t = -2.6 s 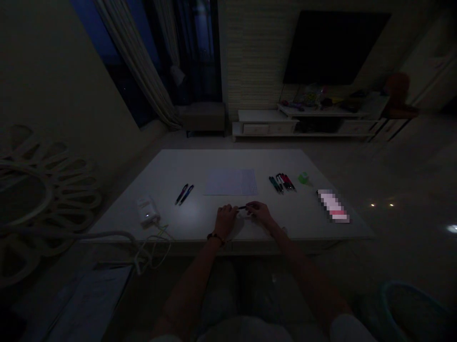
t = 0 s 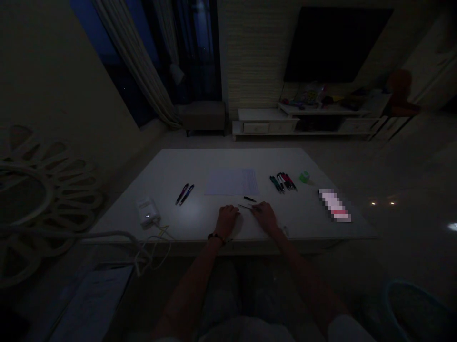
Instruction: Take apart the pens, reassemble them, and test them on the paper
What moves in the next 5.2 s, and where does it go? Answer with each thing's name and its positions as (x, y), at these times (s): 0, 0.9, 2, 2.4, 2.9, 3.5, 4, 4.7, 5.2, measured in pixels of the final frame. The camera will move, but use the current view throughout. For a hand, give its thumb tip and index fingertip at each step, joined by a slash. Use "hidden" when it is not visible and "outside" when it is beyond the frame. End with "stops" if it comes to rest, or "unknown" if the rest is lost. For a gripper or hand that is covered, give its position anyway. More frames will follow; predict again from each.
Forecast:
left hand: (239, 214)/(239, 212) (184, 223)/(183, 217) (227, 212)/(232, 208) (230, 214)/(235, 209) (235, 215)/(237, 213) (232, 212)/(234, 211) (230, 212)/(234, 209) (233, 214)/(236, 211) (236, 215)/(238, 212)
right hand: (253, 210)/(253, 208) (322, 235)/(324, 224) (250, 210)/(247, 210) (248, 209)/(245, 210) (241, 212)/(238, 211) (249, 203)/(248, 202) (251, 204)/(249, 203) (247, 206)/(246, 207) (245, 209)/(243, 209)

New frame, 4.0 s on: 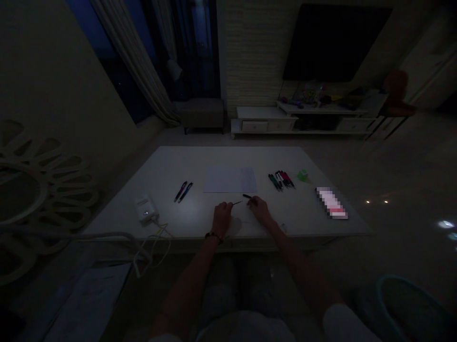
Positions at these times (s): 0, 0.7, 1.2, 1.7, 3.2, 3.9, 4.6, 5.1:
black pen grip section: (248, 197) (248, 197) (248, 197) (248, 197) (241, 208) stops
right hand: (250, 202)/(248, 201) (246, 203)/(245, 204) (244, 206)/(242, 207) (250, 200)/(251, 196) (243, 208)/(244, 211) (242, 205)/(246, 214) stops

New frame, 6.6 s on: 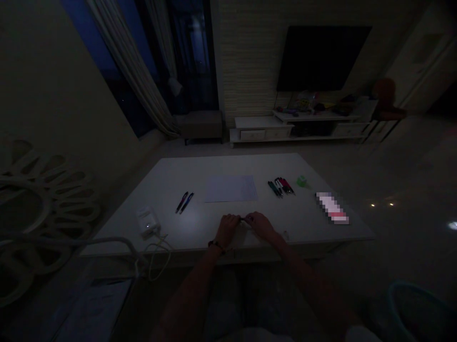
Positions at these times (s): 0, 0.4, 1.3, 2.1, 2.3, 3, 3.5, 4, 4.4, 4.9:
black and white pen barrel: (241, 219) (245, 213) (251, 167) (253, 173) (252, 176) (251, 177) (252, 173) (277, 180) (278, 182) (278, 184)
left hand: (239, 223)/(240, 219) (238, 216)/(242, 206) unknown
right hand: (244, 217)/(245, 221) (249, 218)/(246, 216) (256, 163)/(254, 173) (245, 175)/(244, 179) (244, 177)/(243, 181) (245, 181)/(244, 184) (248, 179)/(250, 175) (277, 185)/(278, 176) (281, 189)/(283, 184) (293, 222)/(292, 218)

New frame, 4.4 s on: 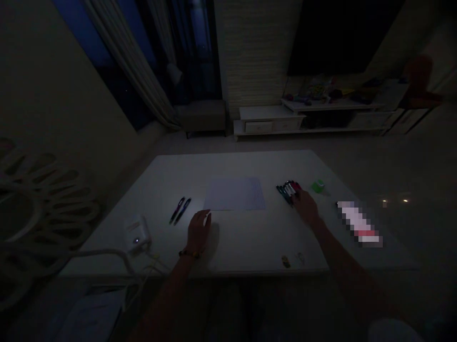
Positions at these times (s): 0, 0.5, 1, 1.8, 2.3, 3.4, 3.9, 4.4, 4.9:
blue pen: (182, 211) (182, 211) (242, 223) (248, 234) stops
left hand: (208, 217)/(209, 212) (179, 220)/(177, 225) (247, 248)/(249, 250) (240, 241)/(243, 235) (241, 240)/(241, 235) (245, 236)/(244, 239) (243, 238)/(243, 236) stops
right hand: (294, 196)/(296, 190) (311, 244)/(309, 236) (253, 242)/(246, 240) (256, 229)/(257, 245) (250, 227)/(247, 239) unknown

